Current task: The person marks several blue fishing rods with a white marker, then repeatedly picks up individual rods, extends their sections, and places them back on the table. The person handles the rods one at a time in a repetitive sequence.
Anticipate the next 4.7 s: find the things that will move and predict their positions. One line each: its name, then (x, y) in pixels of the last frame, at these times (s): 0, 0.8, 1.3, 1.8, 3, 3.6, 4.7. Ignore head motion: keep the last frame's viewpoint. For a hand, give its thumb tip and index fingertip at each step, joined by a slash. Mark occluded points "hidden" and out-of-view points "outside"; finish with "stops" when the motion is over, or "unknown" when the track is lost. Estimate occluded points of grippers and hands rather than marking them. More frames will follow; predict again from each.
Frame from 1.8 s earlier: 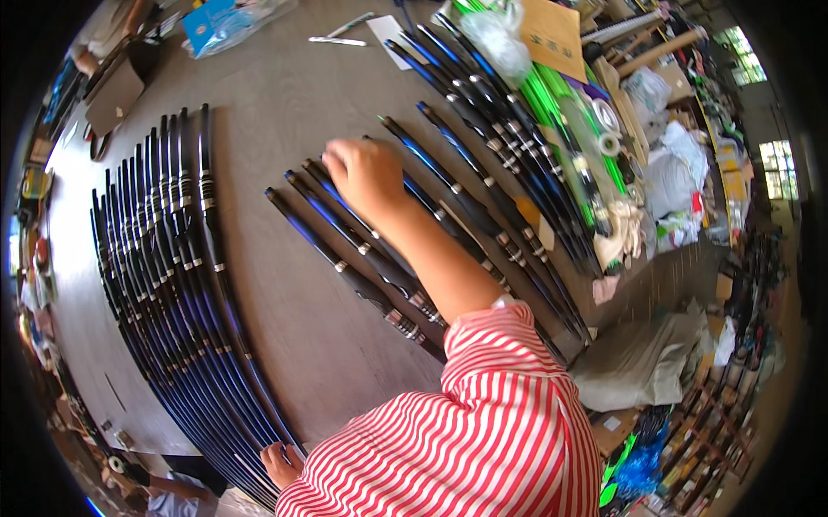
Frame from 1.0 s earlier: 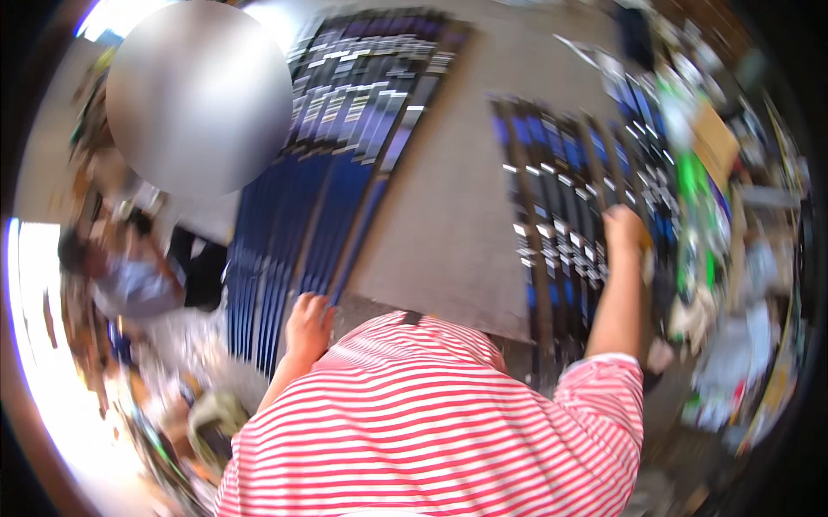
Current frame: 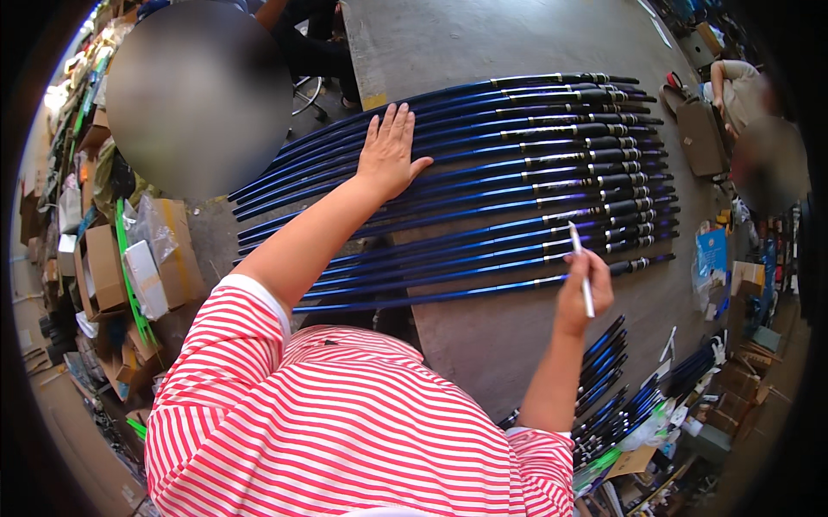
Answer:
white marker: (582, 271) (472, 122) (466, 120) (464, 120) (470, 135) (469, 148) (480, 157)
right hand: (583, 256)/(583, 249) (461, 106)/(466, 101) (455, 105)/(459, 102) (455, 106)/(461, 103) (459, 118)/(462, 111) (455, 128)/(460, 120) (468, 137)/(472, 128)

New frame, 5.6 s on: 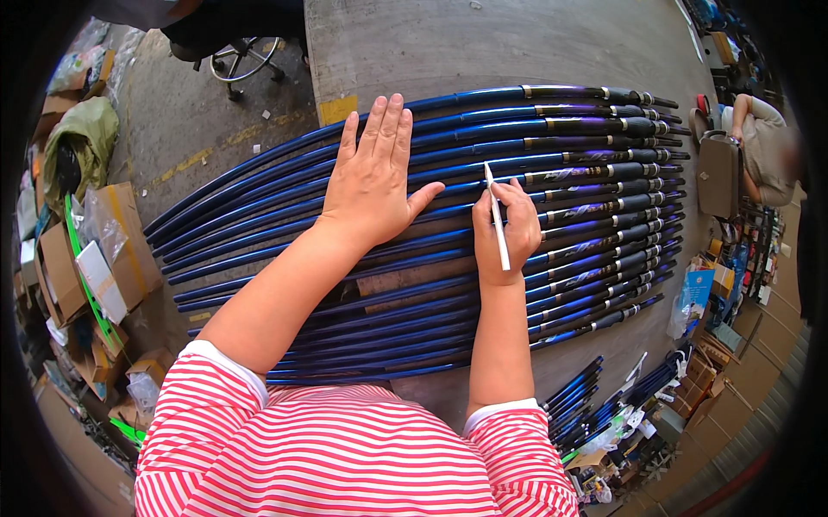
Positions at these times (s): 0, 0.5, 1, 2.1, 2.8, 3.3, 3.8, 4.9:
white marker: (497, 217) (497, 243) (514, 270) (499, 279) (501, 295) (500, 304) (499, 313) (488, 348)
right hand: (492, 192)/(499, 189) (488, 215)/(498, 213) (508, 239)/(517, 240) (493, 251)/(502, 253) (494, 264)/(504, 268) unknown

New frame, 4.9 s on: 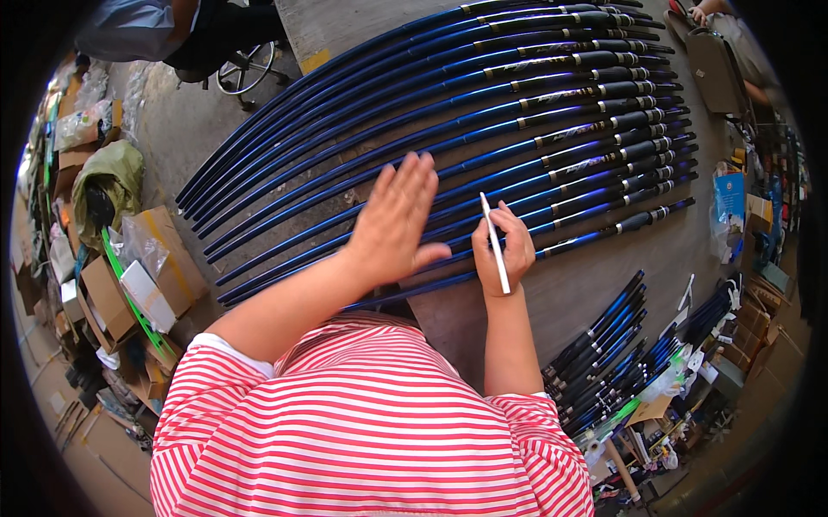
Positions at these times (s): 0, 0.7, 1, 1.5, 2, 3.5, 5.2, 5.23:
white marker: (494, 243) (495, 252) (495, 244) (497, 249) (500, 255) (501, 286) (532, 352) (544, 356)
left hand: (447, 251)/(433, 173) (448, 276)/(434, 207) unknown
right hand: (487, 217)/(497, 216) (486, 222)/(493, 223) (488, 220)/(496, 219) (496, 227)/(503, 229) (496, 231)/(503, 232) (499, 261)/(508, 264) (529, 336)/(540, 339) (540, 340)/(549, 344)

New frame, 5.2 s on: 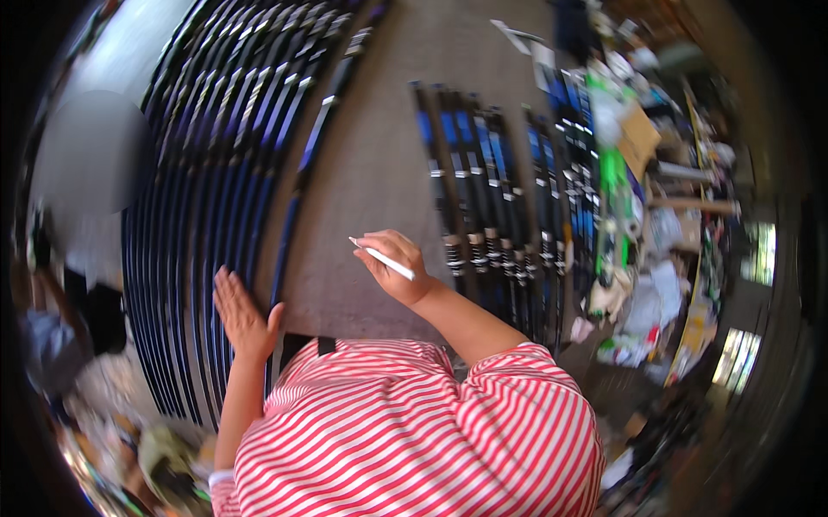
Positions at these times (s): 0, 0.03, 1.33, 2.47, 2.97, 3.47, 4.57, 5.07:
white marker: (383, 258) (397, 249) hidden hidden hidden hidden hidden hidden
blue telescopic fishing rod: (300, 181) (300, 181) (268, 332) (276, 353) (297, 363) (189, 363) (248, 425) (250, 441)
left hand: (277, 303)/(233, 273) (275, 302)/(232, 272) (255, 452)/(245, 444) (267, 483)/(259, 483) (290, 477)/(295, 482) (216, 458)/(263, 456) (256, 495)/(274, 501) (252, 509)/(268, 509)
right hand: (364, 251)/(369, 243) (374, 244)/(381, 237) (300, 167)/(308, 181) (330, 139)/(315, 161) (404, 74)/(368, 161) (239, 510)/(232, 482) (251, 302)/(240, 305) (267, 280)/(259, 281)

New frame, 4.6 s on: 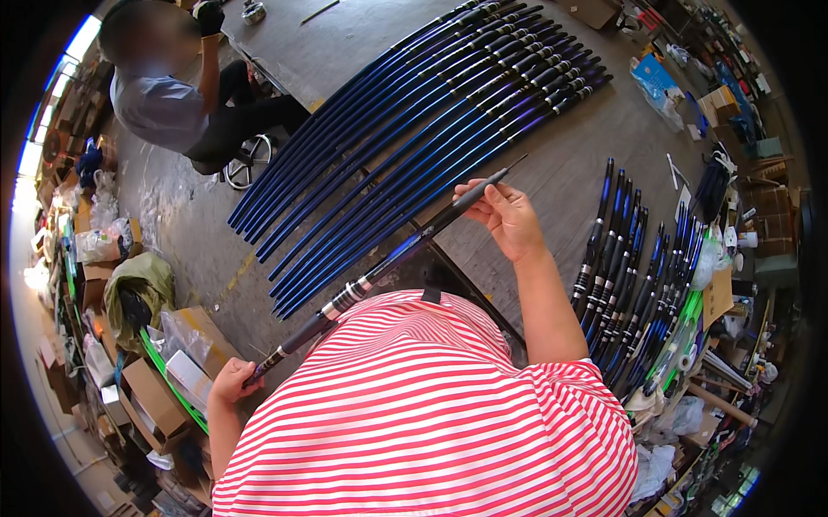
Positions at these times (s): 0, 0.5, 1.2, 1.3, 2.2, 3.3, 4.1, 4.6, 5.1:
blue telescopic fishing rod: (375, 274) (356, 289) (339, 324) (337, 328) (571, 263) (589, 238) stops
blue telescopic fishing rod: (440, 189) (440, 189) (440, 189) (440, 189) (440, 189) (457, 196) (533, 187) (531, 207) (503, 150)
left hand: (251, 363)/(259, 384) (226, 373)/(237, 388) (197, 363)/(205, 374) (186, 349)/(193, 359) (319, 285)/(306, 280) (291, 341)/(302, 341) (327, 379)/(326, 369) (342, 358)/(335, 363) (324, 292)/(345, 310)
right hand: (494, 184)/(476, 182) (516, 181)/(502, 180) (489, 263)/(475, 260) (480, 287)/(466, 284) (530, 367)/(535, 359) (537, 121)/(525, 122) (650, 89)/(632, 104) (663, 88)/(643, 101) (368, 299)/(359, 230)

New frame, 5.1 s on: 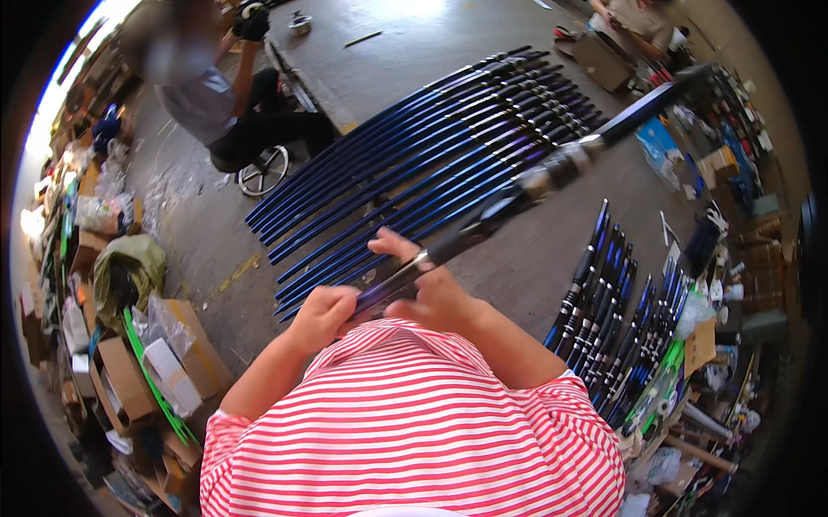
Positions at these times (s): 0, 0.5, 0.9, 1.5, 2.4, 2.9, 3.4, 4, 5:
blue telescopic fishing rod: (524, 191) (405, 285) (396, 295) (389, 296) (422, 206) (366, 73) (384, 70) stops
blue telescopic fishing rod: (440, 222) (440, 222) (440, 222) (440, 222) (440, 222) (440, 222) (440, 222) (440, 222) (480, 206)
left hand: (346, 294)/(359, 316) (265, 356)/(266, 376) (242, 371)/(245, 389) (226, 370)/(230, 386) (266, 310)/(265, 323) (300, 130)/(294, 137) (311, 129)/(304, 125) (268, 213)/(264, 220) (313, 355)/(297, 361)
right hand: (392, 303)/(391, 242) (529, 215)/(511, 208) (543, 212)/(532, 212) (551, 210)/(535, 206) (582, 180)/(555, 173) (480, 239)/(484, 244) (485, 246)/(488, 250) (482, 201)/(484, 205) (589, 120)/(566, 127)

